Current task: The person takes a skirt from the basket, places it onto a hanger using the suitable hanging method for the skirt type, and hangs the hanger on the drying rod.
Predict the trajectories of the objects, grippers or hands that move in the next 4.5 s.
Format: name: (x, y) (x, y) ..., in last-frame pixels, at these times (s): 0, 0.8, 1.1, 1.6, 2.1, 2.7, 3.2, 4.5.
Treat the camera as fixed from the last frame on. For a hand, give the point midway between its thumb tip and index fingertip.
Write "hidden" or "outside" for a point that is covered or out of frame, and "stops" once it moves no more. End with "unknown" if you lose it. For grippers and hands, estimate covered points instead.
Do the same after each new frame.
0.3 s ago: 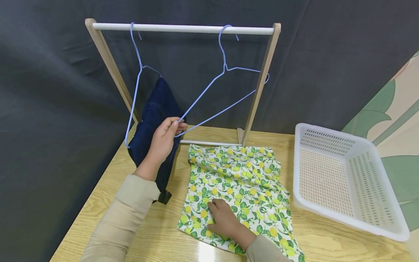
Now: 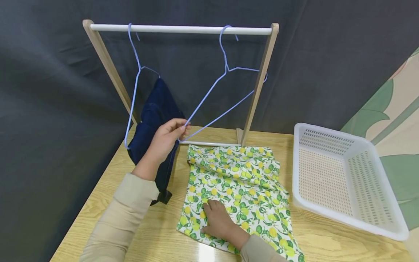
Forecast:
light blue wire hanger: (221, 87) (225, 89) (225, 90) (226, 87) (218, 81) (207, 75) (205, 84) (200, 127)
left hand: (191, 125) (205, 125) (207, 124) (209, 119) (203, 121) (197, 131) (194, 144) (187, 181)

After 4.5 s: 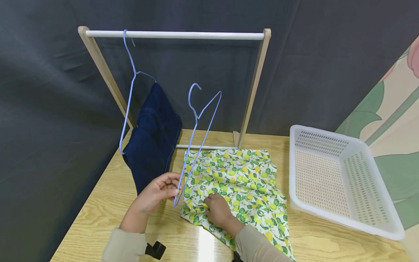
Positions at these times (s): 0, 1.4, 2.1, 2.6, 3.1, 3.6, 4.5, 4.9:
light blue wire hanger: (196, 131) (183, 149) (179, 158) (179, 159) (177, 160) (176, 161) (177, 164) (177, 165)
lemon-print skirt: (236, 198) (237, 197) (237, 196) (238, 196) (238, 194) (239, 194) (242, 191) (245, 190)
left hand: (184, 185) (179, 193) (177, 197) (176, 198) (175, 200) (175, 200) (178, 204) (179, 204)
right hand: (208, 208) (211, 209) (211, 207) (213, 205) (215, 204) (216, 202) (219, 193) (222, 191)

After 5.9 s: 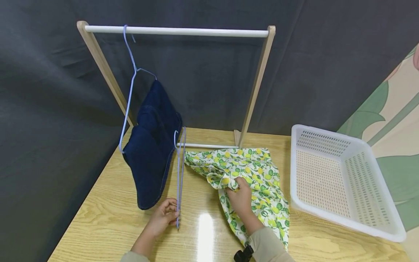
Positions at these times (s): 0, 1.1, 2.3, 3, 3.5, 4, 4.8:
light blue wire hanger: (180, 169) (185, 171) (193, 175) (197, 178) (197, 178) (200, 178) (201, 179)
lemon-print skirt: (254, 191) (259, 189) (254, 190) (249, 190) (245, 190) (243, 191) (241, 193)
left hand: (183, 208) (188, 212) (197, 218) (199, 221) stops
right hand: (233, 185) (239, 177) (232, 184) (223, 190) (222, 193) (221, 198) (221, 205)

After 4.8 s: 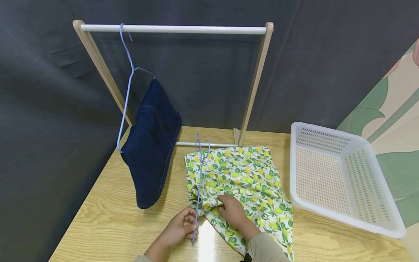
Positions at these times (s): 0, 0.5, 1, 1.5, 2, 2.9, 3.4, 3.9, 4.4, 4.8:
right hand: (222, 204) (221, 208) (220, 211) (218, 212) (218, 212) (216, 189) (215, 176) (213, 175) (211, 177) (212, 179)

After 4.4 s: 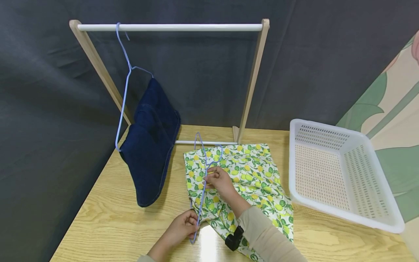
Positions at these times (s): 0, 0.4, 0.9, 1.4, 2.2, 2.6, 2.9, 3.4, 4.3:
light blue wire hanger: (206, 180) (207, 181) (207, 182) (209, 183) (210, 184) (211, 184) (212, 184) (216, 185) (220, 185)
lemon-print skirt: (244, 189) (244, 189) (244, 190) (244, 190) (244, 189) (243, 189) (243, 189) (243, 189) (225, 199)
left hand: (204, 223) (201, 214) (200, 210) (199, 211) (199, 208) (194, 204) (193, 203) (191, 196) (184, 189)
right hand: (211, 175) (211, 176) (212, 177) (213, 178) (216, 176) (219, 177) (219, 178) (221, 179) (224, 180)

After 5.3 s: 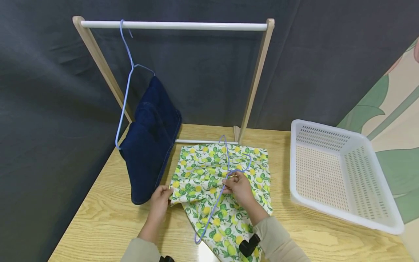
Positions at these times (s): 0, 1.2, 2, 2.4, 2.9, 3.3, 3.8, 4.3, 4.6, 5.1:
light blue wire hanger: (225, 184) (222, 184) (220, 182) (219, 182) (218, 182) (217, 182) (214, 178) (211, 169) (210, 165) (210, 158)
left hand: (177, 189) (193, 198) (208, 206) (215, 212) (216, 215) (215, 215) (213, 212) (212, 206) (212, 203) (212, 198)
right hand: (230, 179) (229, 175) (227, 172) (226, 170) (226, 168) (225, 167) (228, 163) (235, 161) (237, 160) (240, 158)

